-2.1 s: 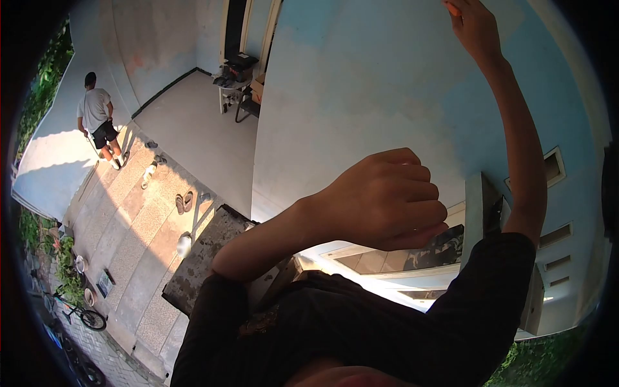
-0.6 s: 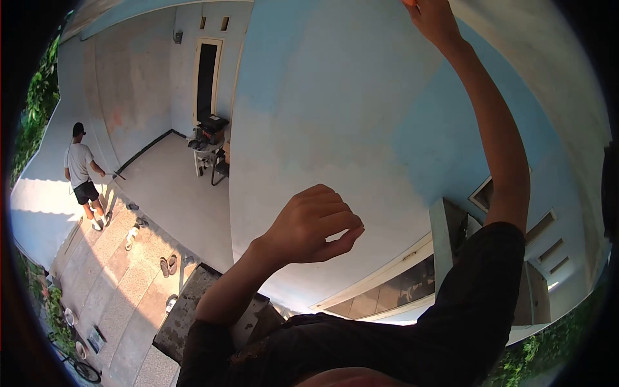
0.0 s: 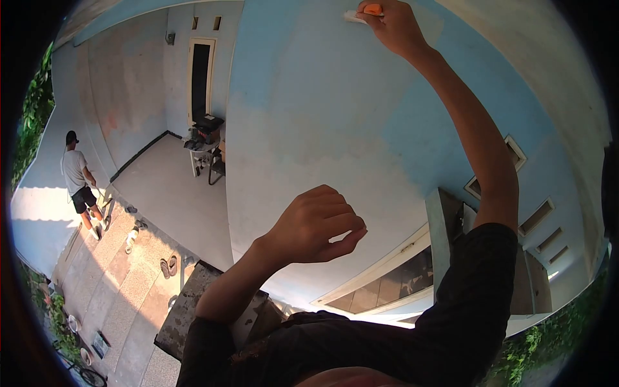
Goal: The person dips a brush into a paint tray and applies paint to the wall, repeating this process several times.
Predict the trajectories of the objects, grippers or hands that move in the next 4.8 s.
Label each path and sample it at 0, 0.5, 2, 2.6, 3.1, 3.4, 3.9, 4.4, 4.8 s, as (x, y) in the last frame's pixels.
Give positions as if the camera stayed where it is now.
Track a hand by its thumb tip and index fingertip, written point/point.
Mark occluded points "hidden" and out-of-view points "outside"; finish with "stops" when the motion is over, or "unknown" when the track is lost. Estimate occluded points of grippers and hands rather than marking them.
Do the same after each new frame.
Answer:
paintbrush with orange-tipped handle: (361, 15) hidden (446, 18) (418, 66) (394, 104) (459, 58) (365, 141) (382, 51) (328, 121)
left hand: (358, 229)/(354, 230) (359, 231)/(356, 233) (363, 237)/(359, 238) (365, 238)/(360, 240) (362, 240)/(360, 240) (370, 240)/(364, 243) (369, 246)/(368, 248) stops
right hand: (365, 10)/(368, 9) outside (432, 10)/(432, 8) (414, 6)/(415, 6) (397, 100)/(398, 99) (449, 56)/(447, 52) (367, 140)/(366, 140) (376, 59)/(374, 58) (331, 118)/(330, 120)

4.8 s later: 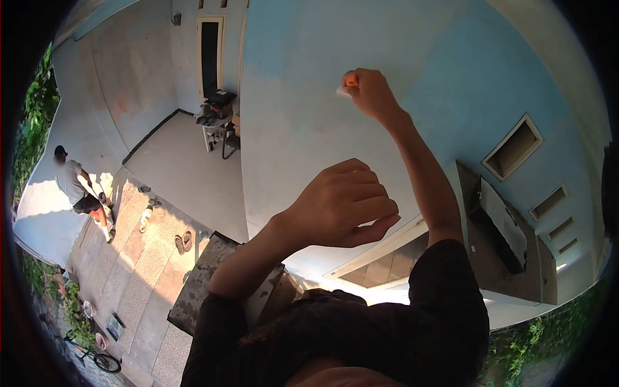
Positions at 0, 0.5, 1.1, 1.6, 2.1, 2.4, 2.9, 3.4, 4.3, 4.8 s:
paintbrush with orange-tipped handle: (346, 87) (361, 34) (331, 74) (290, 113) (313, 27) (278, 102) (272, 107) (267, 113) (273, 126) (303, 169)
left hand: (390, 213)/(387, 214) (401, 224)/(397, 221) (404, 228)/(396, 222) (378, 221)/(360, 216) (363, 200)/(347, 198) (357, 188)/(341, 185) (353, 179)/(339, 177) (361, 191)/(346, 188) (364, 213)/(370, 213) outside/(357, 195)
right hand: (349, 84)/(348, 85) (357, 51)/(353, 47) (327, 69)/(330, 67) (286, 128)/(280, 126) (300, 27)/(300, 26) (276, 116)/(273, 116) outside (269, 112)/(270, 113) (277, 131)/(276, 129) (307, 170)/(307, 167)

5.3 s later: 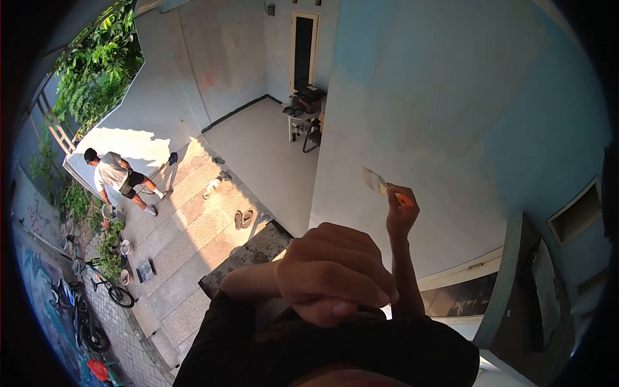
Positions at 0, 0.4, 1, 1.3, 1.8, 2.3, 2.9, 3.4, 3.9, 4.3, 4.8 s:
paintbrush with orange-tipped handle: (384, 188) (391, 186) (396, 186) (431, 182) (456, 210) (458, 147) (478, 122) (435, 137) (440, 136) (495, 73) (457, 149)
left hand: (337, 316)/(376, 300) (382, 246)/(387, 236) (381, 227)/(391, 222) (413, 224)/(427, 221) (408, 208)/(417, 210) (412, 215)/(421, 217) (410, 224)/(419, 226) (408, 233)/(419, 237) (406, 237)/(419, 239) (408, 245)/(417, 247) (405, 241)/(416, 245)
right hand: (390, 190)/(391, 188) (408, 191)/(408, 189) (415, 195)/(415, 195) (445, 197)/(445, 195) (461, 220)/(466, 217) (447, 165)/(445, 162) (474, 113)/(471, 113) (439, 139)/(436, 143) (429, 152)/(428, 151) (500, 69)/(499, 73) (467, 154)/(465, 155)

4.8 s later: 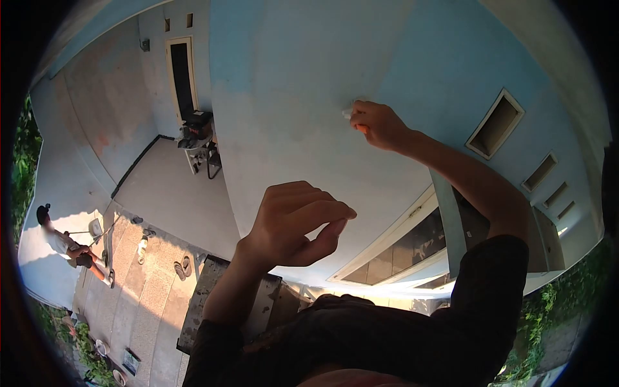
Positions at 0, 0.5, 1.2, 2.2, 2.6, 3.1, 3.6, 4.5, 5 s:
paintbrush with orange-tipped handle: (352, 117) (376, 82) (412, 29) hidden hidden outside outside hidden hidden
left hand: (335, 216)/(347, 215) (335, 212)/(346, 212) (342, 216)/(350, 214) (335, 215)/(344, 212) (332, 218)/(342, 218) (335, 222)/(343, 220) (335, 225)/(343, 225) (334, 234)/(341, 234) (334, 238)/(339, 237)
right hand: (363, 118)/(361, 120) outside (418, 30)/(418, 33) outside outside outside outside outside outside

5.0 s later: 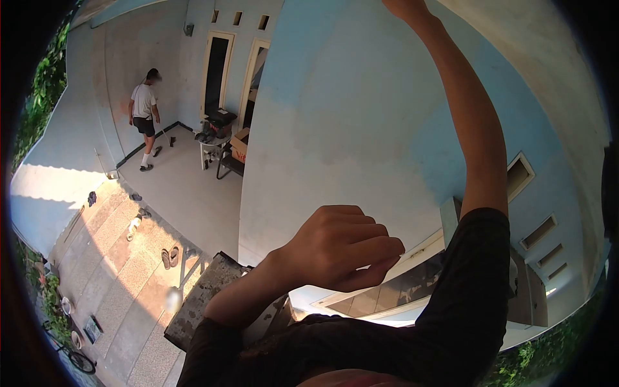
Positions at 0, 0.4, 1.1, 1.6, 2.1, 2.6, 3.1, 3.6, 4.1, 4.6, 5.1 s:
paintbrush with orange-tipped handle: hidden outside hidden hidden hidden (393, 7) (444, 44) (464, 54) (384, 110) (352, 73) (369, 22)
right hand: outside outside/(371, 3) outside outside outside (400, 9)/(399, 11) (447, 53)/(444, 53) (466, 57)/(464, 58) (389, 115)/(387, 119) (346, 94)/(344, 95) outside/(370, 3)

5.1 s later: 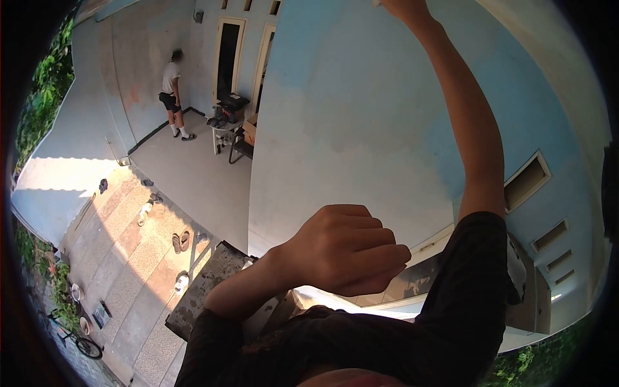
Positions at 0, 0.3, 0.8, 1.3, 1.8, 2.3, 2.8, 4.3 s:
paintbrush with orange-tipped handle: (378, 3) (338, 35) (310, 164) (378, 245) (380, 235) (410, 251) (537, 272) (523, 254)
left hand: (387, 257)/(399, 253) (391, 266)/(401, 259) (390, 267)/(401, 256) (385, 232)/(396, 229) (382, 229)/(390, 229) (388, 243)/(398, 246) (391, 259)/(399, 262) (388, 276)/(392, 278)
right hand: outside (324, 55)/(326, 54) (309, 168)/(309, 170) (357, 240)/(362, 238) (382, 241)/(387, 240) (407, 261)/(412, 261) (545, 281)/(552, 281) (538, 246)/(537, 242)

